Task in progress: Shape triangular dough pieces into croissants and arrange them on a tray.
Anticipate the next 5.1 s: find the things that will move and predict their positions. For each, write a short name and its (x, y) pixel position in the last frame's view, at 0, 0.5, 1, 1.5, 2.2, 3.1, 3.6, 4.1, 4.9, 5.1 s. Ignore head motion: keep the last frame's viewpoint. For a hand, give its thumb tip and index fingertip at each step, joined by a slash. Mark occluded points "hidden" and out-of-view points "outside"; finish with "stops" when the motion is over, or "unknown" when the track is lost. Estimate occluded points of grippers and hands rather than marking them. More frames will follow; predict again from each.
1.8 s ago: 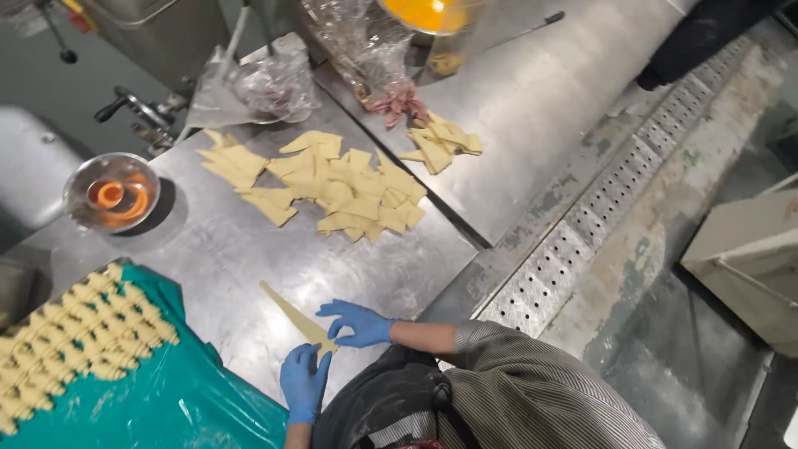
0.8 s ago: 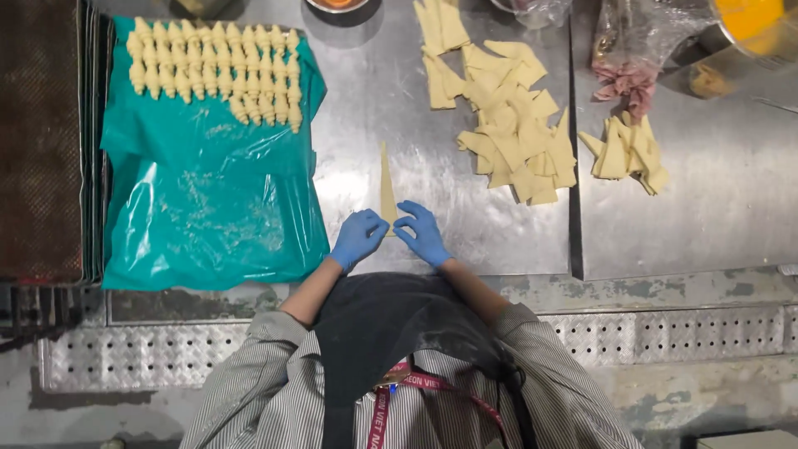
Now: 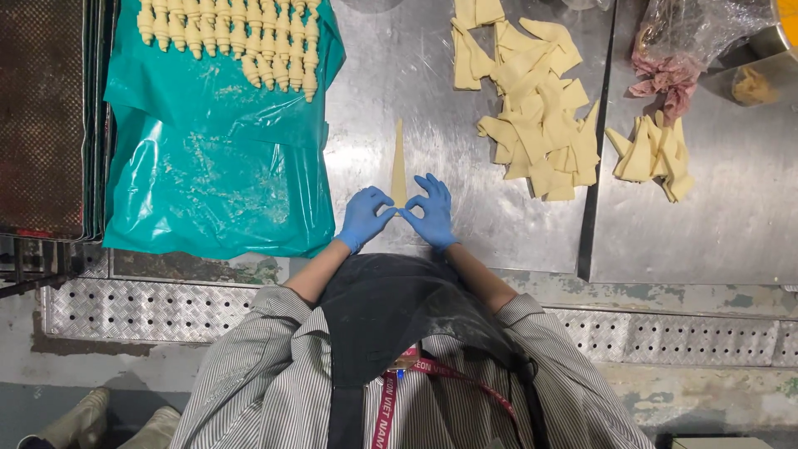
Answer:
triangular croissant dough piece: (399, 182) (399, 177) (399, 175) (399, 177) (536, 262) (604, 302) (547, 262) (401, 210) (368, 153) (366, 150)
left hand: (396, 211)/(391, 207) (397, 206)/(396, 193) (399, 205)/(402, 192) (404, 206)/(410, 192) (540, 260)/(556, 247) (612, 321)/(625, 298) (553, 290)/(564, 256) (402, 238)/(408, 195) (370, 169)/(370, 139) (370, 169)/(370, 136)
right hand: (399, 213)/(407, 210) (401, 203)/(405, 201) (403, 200)/(407, 195) (425, 187)/(422, 180) (550, 276)/(546, 274) (604, 318)/(606, 310) (561, 287)/(571, 271) (416, 230)/(426, 211) (390, 167)/(387, 151) (389, 165)/(385, 153)

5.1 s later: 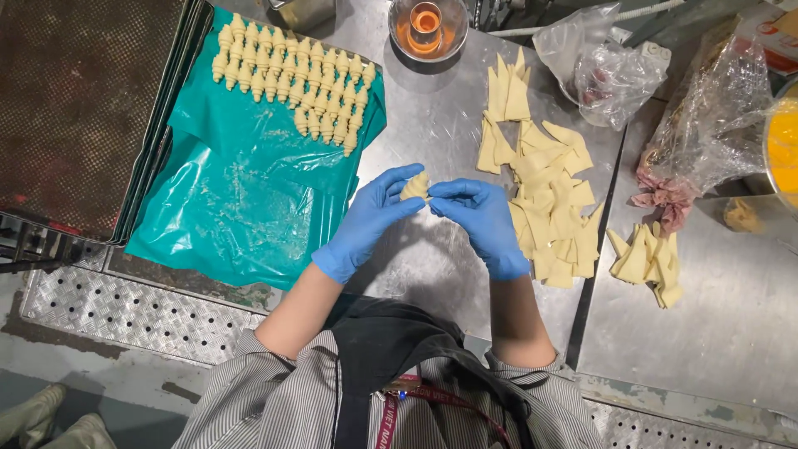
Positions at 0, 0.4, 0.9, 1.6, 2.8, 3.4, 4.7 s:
triangular croissant dough piece: (416, 188) (417, 190) (278, 104) (291, 106) stops
triangular croissant dough piece: hidden hidden hidden hidden (500, 150) (414, 228) (415, 234)
left hand: (421, 204)/(423, 177) (406, 189)/(420, 179) (282, 107)/(272, 104) (340, 144)/(328, 129) (349, 170)/(344, 158) (419, 230)/(427, 236) (415, 261)/(414, 267)
right hand: (436, 205)/(433, 194) (430, 198)/(434, 192) (432, 195)/(428, 203) (480, 142)/(496, 126) (492, 148)/(500, 141) (421, 226)/(416, 223) (423, 179)/(416, 179)

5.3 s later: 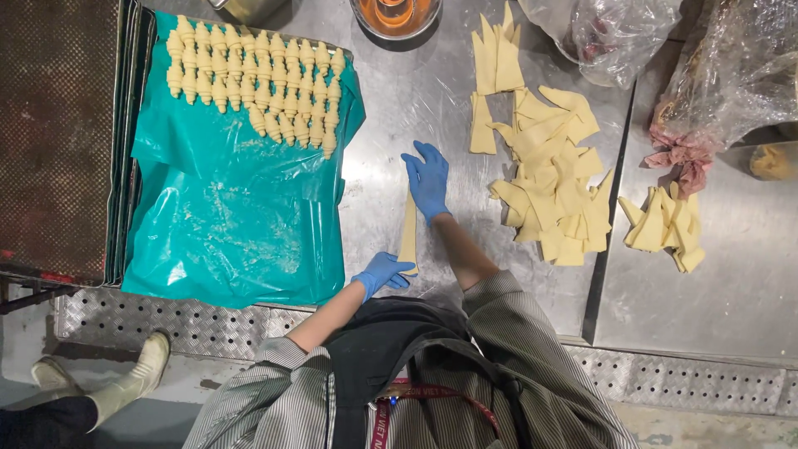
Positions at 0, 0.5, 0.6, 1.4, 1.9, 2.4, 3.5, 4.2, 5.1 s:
triangular croissant dough piece: (408, 234) (405, 223) (405, 223) (409, 221) (409, 217) (411, 212) (418, 208) (434, 260) (439, 265)
left hand: (413, 263)/(413, 268) (401, 266)/(380, 267) (399, 265)/(388, 252) (400, 252)/(401, 246) (404, 250)/(400, 247) (408, 235)/(405, 234) (420, 218)/(418, 207) (423, 251)/(436, 229) (443, 267)/(448, 240)
right hand: (408, 164)/(405, 160) (428, 200)/(426, 186) (424, 231)/(421, 224) (411, 254)/(416, 247) (412, 245)/(418, 245) (411, 240)/(416, 238) (444, 212)/(434, 202) (454, 261)/(457, 264) (453, 271)/(457, 267)

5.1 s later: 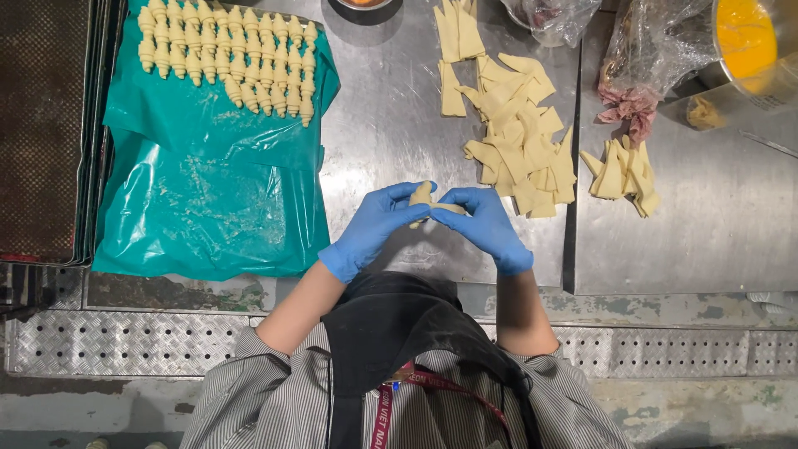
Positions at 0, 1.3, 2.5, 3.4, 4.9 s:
triangular croissant dough piece: (421, 202) (402, 188) (229, 96) (218, 104) (218, 104)
left hand: (425, 208)/(428, 190) (404, 200)/(404, 179) (250, 106)/(240, 100) (331, 176)/(322, 160) (365, 208)/(368, 205)
right hand: (435, 214)/(438, 213) (415, 202)/(410, 209) (395, 160)/(403, 183) (470, 103)/(471, 98) (463, 55)/(462, 40)

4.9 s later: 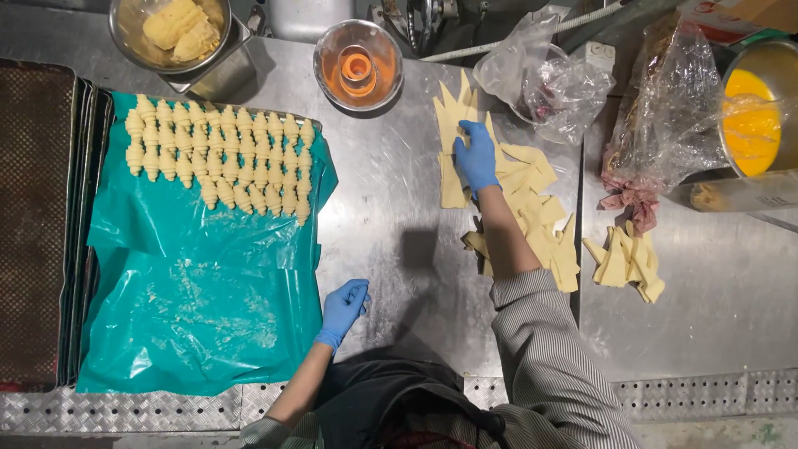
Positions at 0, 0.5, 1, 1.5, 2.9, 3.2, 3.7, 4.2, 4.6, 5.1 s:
triangular croissant dough piece: (459, 116) (457, 118) (458, 116) (427, 224) (397, 307) (395, 299) (390, 290) (384, 291) (393, 281) (393, 274)
left hand: (366, 290)/(369, 285) (367, 290)/(371, 285) (367, 288)/(371, 284) (394, 273)/(388, 246) (408, 343)/(413, 340) (405, 339)/(412, 336) (400, 326)/(404, 333) (399, 329)/(400, 350) (389, 325)/(387, 314) (394, 311)/(387, 305)
right hand: (466, 138)/(466, 123) (442, 141)/(451, 131) (449, 136)/(460, 126) (430, 224)/(430, 212) (392, 288)/(384, 285) (390, 251)/(383, 251) (387, 220)/(381, 221) (387, 226)/(390, 210) (401, 321)/(402, 311) (393, 309)/(398, 301)

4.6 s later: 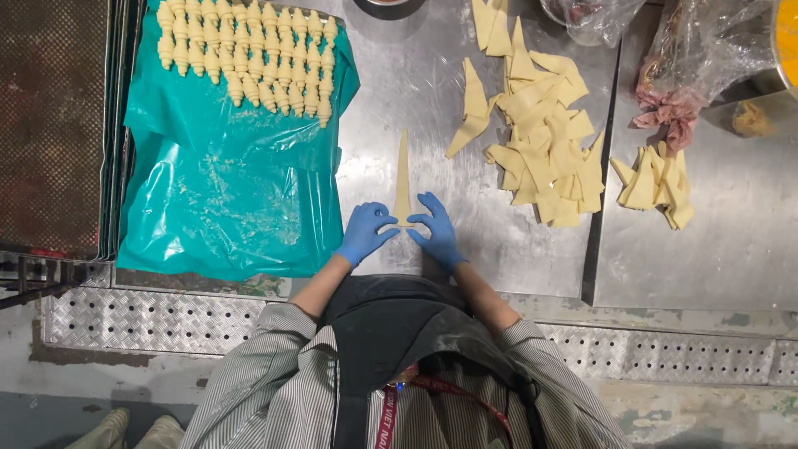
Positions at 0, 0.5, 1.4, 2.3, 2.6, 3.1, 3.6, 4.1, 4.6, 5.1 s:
triangular croissant dough piece: (403, 191) (403, 185) (401, 183) (398, 179) (400, 184) (419, 193) (433, 213) (437, 214) (431, 220) (432, 212)
left hand: (397, 233)/(396, 223) (402, 220)/(396, 214) (397, 209)/(395, 205) (399, 207)/(397, 193) (401, 220)/(408, 208) (413, 185)/(420, 174) (421, 213)/(432, 195) (428, 216)/(438, 194) (431, 226)/(435, 197) (430, 226)/(437, 196)
right hand: (410, 230)/(410, 220) (402, 220)/(408, 212) (400, 215)/(407, 211) (402, 206)/(405, 202) (423, 190)/(420, 184) (424, 194)/(414, 194) (451, 219)/(453, 217) (449, 225)/(452, 218) (453, 231)/(451, 223) (444, 232)/(444, 222)

